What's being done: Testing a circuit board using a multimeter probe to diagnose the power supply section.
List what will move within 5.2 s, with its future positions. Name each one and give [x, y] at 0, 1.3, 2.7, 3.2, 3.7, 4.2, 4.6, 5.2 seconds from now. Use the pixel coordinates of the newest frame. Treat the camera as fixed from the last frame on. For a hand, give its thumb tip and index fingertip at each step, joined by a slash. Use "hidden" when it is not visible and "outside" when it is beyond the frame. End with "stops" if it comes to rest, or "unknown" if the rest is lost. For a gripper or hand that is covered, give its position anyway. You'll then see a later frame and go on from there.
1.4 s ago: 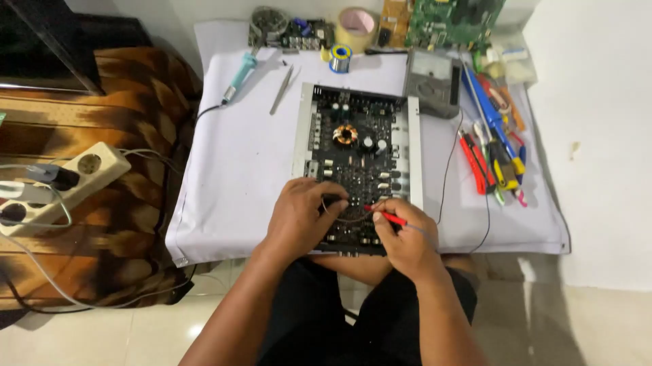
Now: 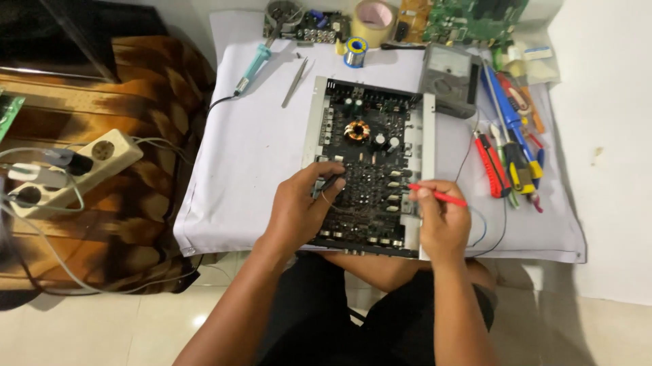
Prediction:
black amplifier circuit board in silver chassis: [368, 166] [362, 172] [360, 170] [360, 179] [353, 176] [357, 174] stops
red multimeter probe: [439, 195] [396, 161] [394, 172] [336, 213] [338, 212] [339, 209] [341, 213] [342, 213]
black multimeter probe: [329, 183] [305, 168] [309, 159] stops
left hand: [340, 182]/[343, 169] [320, 159]/[329, 150] [321, 170]/[317, 149] [313, 175]/[310, 149] stops
right hand: [421, 189]/[418, 187] [380, 161]/[378, 156] [376, 170]/[375, 166] [313, 214]/[311, 214] [314, 217]/[315, 215] [316, 212]/[318, 213] [318, 216]/[319, 218] [320, 216]/[322, 219]

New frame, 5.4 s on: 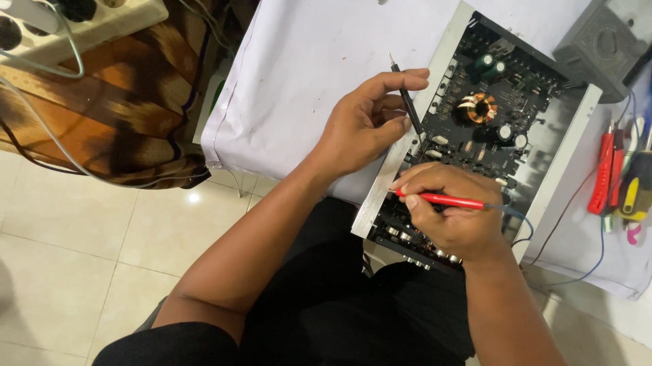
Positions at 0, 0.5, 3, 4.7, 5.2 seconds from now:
black amplifier circuit board in silver chassis: [472, 147] [472, 147] [456, 164] [455, 143] [454, 145]
black multimeter probe: [407, 101] [408, 99] [419, 132] [400, 140] [387, 148]
left hand: [403, 124]/[418, 84] [403, 122]/[423, 88] [417, 145]/[434, 110] [413, 149]/[435, 131] [413, 159]/[434, 138]

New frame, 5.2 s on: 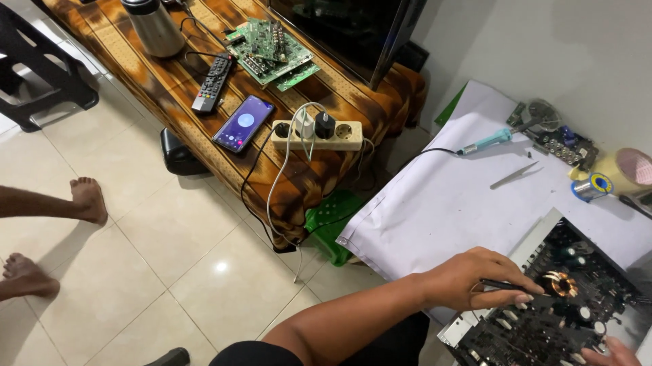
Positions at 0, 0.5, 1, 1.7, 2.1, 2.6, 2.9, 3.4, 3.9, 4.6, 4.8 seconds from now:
black amplifier circuit board in silver chassis: [550, 305] [545, 309] [547, 324] [545, 320] stops
black multimeter probe: [501, 285] [500, 285] [530, 327] [526, 327] [524, 334] [514, 334] [514, 337] [521, 346] [524, 349] stops
left hand: [521, 300]/[540, 291] [524, 306]/[536, 298] [547, 336]/[565, 329] [541, 337]/[544, 332] [538, 344]/[539, 340] [525, 344]/[528, 340] [525, 348]/[528, 344] [535, 360]/[540, 355] stops

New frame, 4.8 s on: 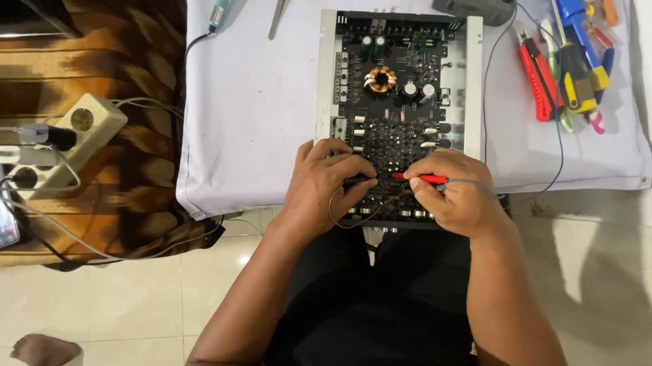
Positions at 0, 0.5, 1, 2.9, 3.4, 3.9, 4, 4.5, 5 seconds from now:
red multimeter probe: [421, 177] [430, 177] [427, 177] hidden hidden hidden [447, 152] [436, 156] [431, 157]
black multimeter probe: [358, 180] [356, 184] [362, 184] hidden hidden hidden hidden [354, 155] [358, 162]

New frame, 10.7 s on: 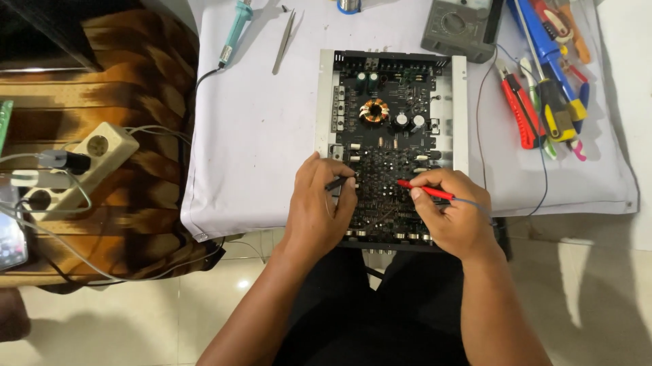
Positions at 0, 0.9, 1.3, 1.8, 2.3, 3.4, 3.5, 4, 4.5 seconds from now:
red multimeter probe: [427, 189] [422, 192] [422, 193] [411, 198] [409, 206] [381, 210] [380, 209] [370, 204] [375, 205]
black multimeter probe: [337, 183] [339, 194] [340, 194] [340, 194] [334, 197] stops
left hand: [350, 180]/[351, 177] [347, 190]/[347, 188] [347, 189]/[349, 186] [346, 189]/[349, 188] [344, 193]/[346, 192] stops
right hand: [415, 186]/[413, 182] [412, 191]/[408, 187] [412, 192]/[409, 187] [404, 198]/[396, 196] [402, 207]/[393, 207] [381, 213]/[371, 205] stops

